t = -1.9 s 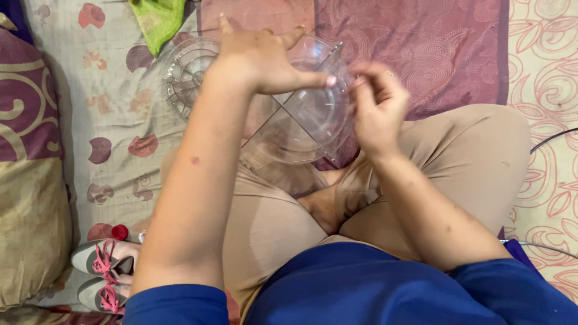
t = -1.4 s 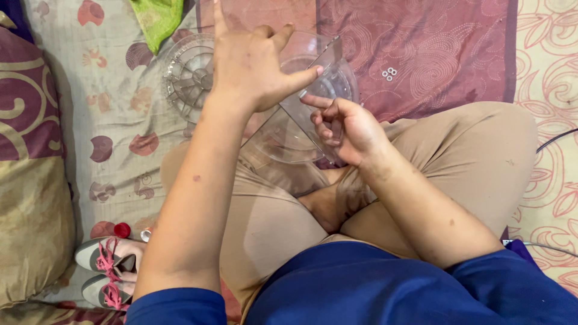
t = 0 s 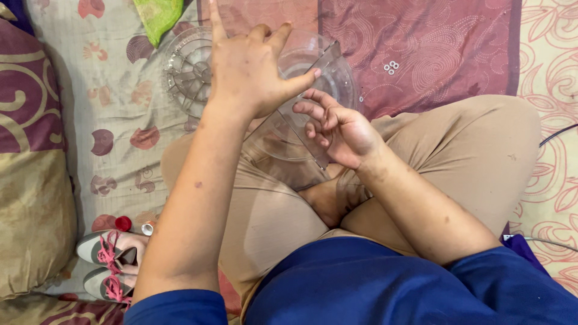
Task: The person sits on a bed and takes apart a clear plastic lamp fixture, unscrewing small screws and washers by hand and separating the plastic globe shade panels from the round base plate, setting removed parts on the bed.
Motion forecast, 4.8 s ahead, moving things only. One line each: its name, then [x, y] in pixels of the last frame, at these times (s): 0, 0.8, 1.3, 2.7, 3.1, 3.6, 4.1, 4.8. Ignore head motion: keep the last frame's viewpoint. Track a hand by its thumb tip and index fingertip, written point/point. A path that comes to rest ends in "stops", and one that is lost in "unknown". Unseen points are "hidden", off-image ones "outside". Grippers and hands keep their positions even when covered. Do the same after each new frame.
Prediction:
clear plastic round base with crossed upright panels: [289, 97] [297, 102] [299, 103] [300, 99] [299, 97] [300, 85] [304, 100] [302, 100]
clear plastic quarter-circle panel: hidden hidden hidden hidden hidden [317, 44] [298, 62] [375, 2]
left hand: [316, 75]/[283, 24] [332, 86]/[291, 28] [333, 86]/[289, 28] [336, 77]/[289, 22] [333, 70]/[290, 18] [324, 62]/[315, 30] [319, 104]/[319, 100] [319, 86]/[314, 73]
right hand: [328, 124]/[307, 94] [317, 104]/[315, 102] [316, 102]/[315, 105] [320, 95]/[316, 96] [311, 96]/[318, 91] [392, 46]/[391, 41] [332, 36]/[328, 37] outside

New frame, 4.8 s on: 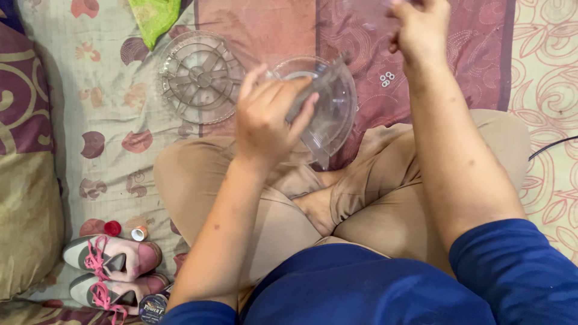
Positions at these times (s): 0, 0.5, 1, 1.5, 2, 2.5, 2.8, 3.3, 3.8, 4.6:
clear plastic round base with crossed upright panels: [298, 108] [295, 98] [303, 86] [298, 89] [300, 85] stops
clear plastic quarter-circle panel: [372, 14] [415, 36] stops
left hand: [315, 96]/[311, 82] [302, 155]/[292, 151] [325, 127]/[326, 114] [305, 100]/[278, 34] [314, 40]/[310, 10] [310, 9]/[300, 1] [310, 11]/[302, 12] [316, 20]/[309, 18] [314, 20]/[306, 8] [307, 32]/outside
right hand: [394, 10]/[397, 1] [387, 27]/outside [351, 79]/[352, 60] [327, 32]/[319, 12] [374, 99]/[383, 82] [355, 107]/[349, 65] [353, 105]/[350, 68] [351, 103]/[345, 71] [349, 92]/[359, 88] [382, 69]/[392, 73]

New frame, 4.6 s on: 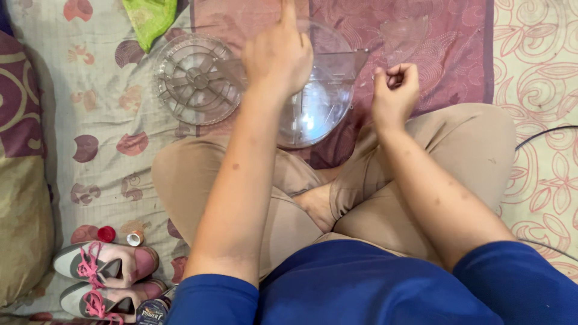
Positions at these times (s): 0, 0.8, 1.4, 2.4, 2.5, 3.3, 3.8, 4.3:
clear plastic round base with crossed upright panels: [298, 83] [298, 84] [300, 84] [300, 84] [299, 84] [298, 84] [289, 85] [293, 106]
clear plastic quarter-circle panel: hidden hidden hidden hidden hidden [327, 47] [313, 50] [303, 69]
left hand: [301, 35]/outside [304, 32]/[293, 12] [305, 35]/[296, 23] [303, 34]/[293, 27] [304, 35]/[294, 28] [297, 39]/[285, 16] [278, 52]/[270, 50] [276, 80]/[273, 60]
right hand: [372, 71]/[382, 75] [323, 116]/[314, 81] [315, 113]/[315, 80] [309, 118]/[310, 84] [308, 120]/[308, 93] [316, 100]/[315, 91] [380, 51]/[388, 44] [333, 60]/[329, 60]

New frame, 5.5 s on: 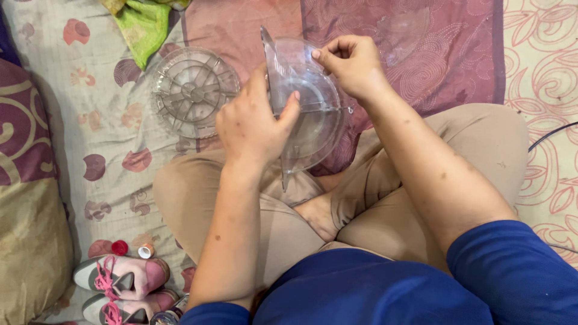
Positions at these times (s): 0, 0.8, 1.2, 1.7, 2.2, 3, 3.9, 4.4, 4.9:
clear plastic round base with crossed upright panels: [293, 110] [287, 105] [284, 89] [284, 84] [294, 86] [296, 83] [292, 90] stops
clear plastic quarter-circle panel: [298, 69] [419, 28] [414, 30] stops
left hand: [296, 95]/[264, 59] [302, 92]/[267, 31] [289, 67]/[245, 15] [290, 54]/[245, 16] [282, 45]/[268, 68] [298, 42]/[264, 24] [347, 28]/[319, 34] [348, 38]/[313, 62] [353, 44]/[314, 57]
right hand: [315, 53]/[319, 58] [431, 20]/[433, 23] [351, 85]/[351, 84] [327, 91]/[325, 85] [335, 46]/[338, 29] [329, 90]/[323, 71] [321, 101]/[315, 75] [329, 92]/[327, 78] [326, 96]/[327, 77]

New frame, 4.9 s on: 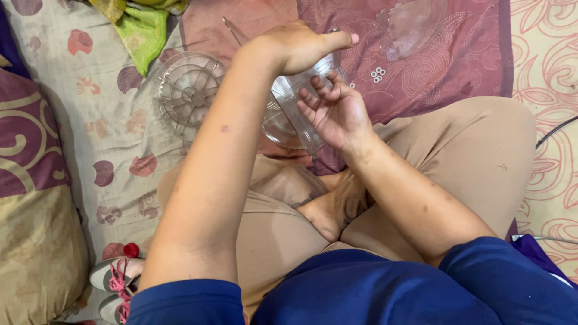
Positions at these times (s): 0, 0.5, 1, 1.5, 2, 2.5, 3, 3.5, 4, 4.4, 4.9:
left hand: [352, 40]/[314, 54] [357, 42]/[321, 52] [358, 50]/[318, 50] [357, 47]/[321, 50] [360, 44]/[325, 50] [354, 41]/[314, 48] [353, 45]/[320, 56] [354, 45]/[322, 55] [354, 47]/[324, 51] [351, 42]/[325, 54] [355, 44]/[338, 55]
right hand: [327, 93]/[328, 74] [331, 77]/[325, 76] [331, 76]/[326, 76] [334, 76]/[331, 73] [334, 76]/[333, 71] [326, 97]/[326, 76] [329, 94]/[329, 77] [326, 96]/[334, 72] [354, 80]/[356, 70] [327, 70]/[340, 63] [331, 68]/[345, 62]

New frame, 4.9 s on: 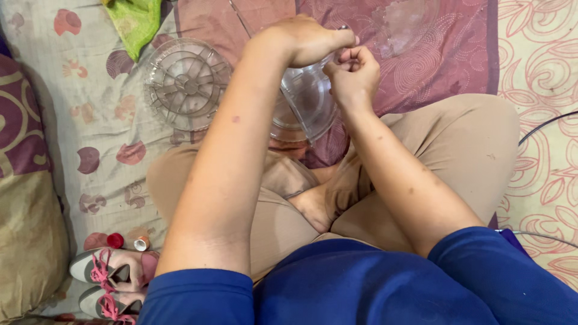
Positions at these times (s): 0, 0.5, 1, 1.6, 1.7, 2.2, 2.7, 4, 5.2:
clear plastic round base with crossed upright panels: [298, 85] [297, 85] [299, 85] [295, 86] [294, 85] [289, 83] [290, 91] [291, 88] [281, 93]
small white ring washer: hidden hidden hidden hidden hidden [370, 60] [357, 72] stops
left hand: [351, 40]/[333, 51] [364, 47]/[343, 67] [368, 48]/[331, 76] [360, 45]/[334, 48] [357, 45]/[333, 40] [311, 70]/[296, 26] [302, 88]/[276, 94] [303, 81]/[278, 92] [289, 97]/[279, 101]
right hand: [326, 64]/[340, 59] [327, 64]/[322, 78] [333, 69]/[326, 77] [315, 84]/[311, 90] [340, 73]/[337, 76] [366, 61]/[368, 69] [298, 97]/[295, 103] [300, 90]/[296, 100] [356, 53]/[368, 58]

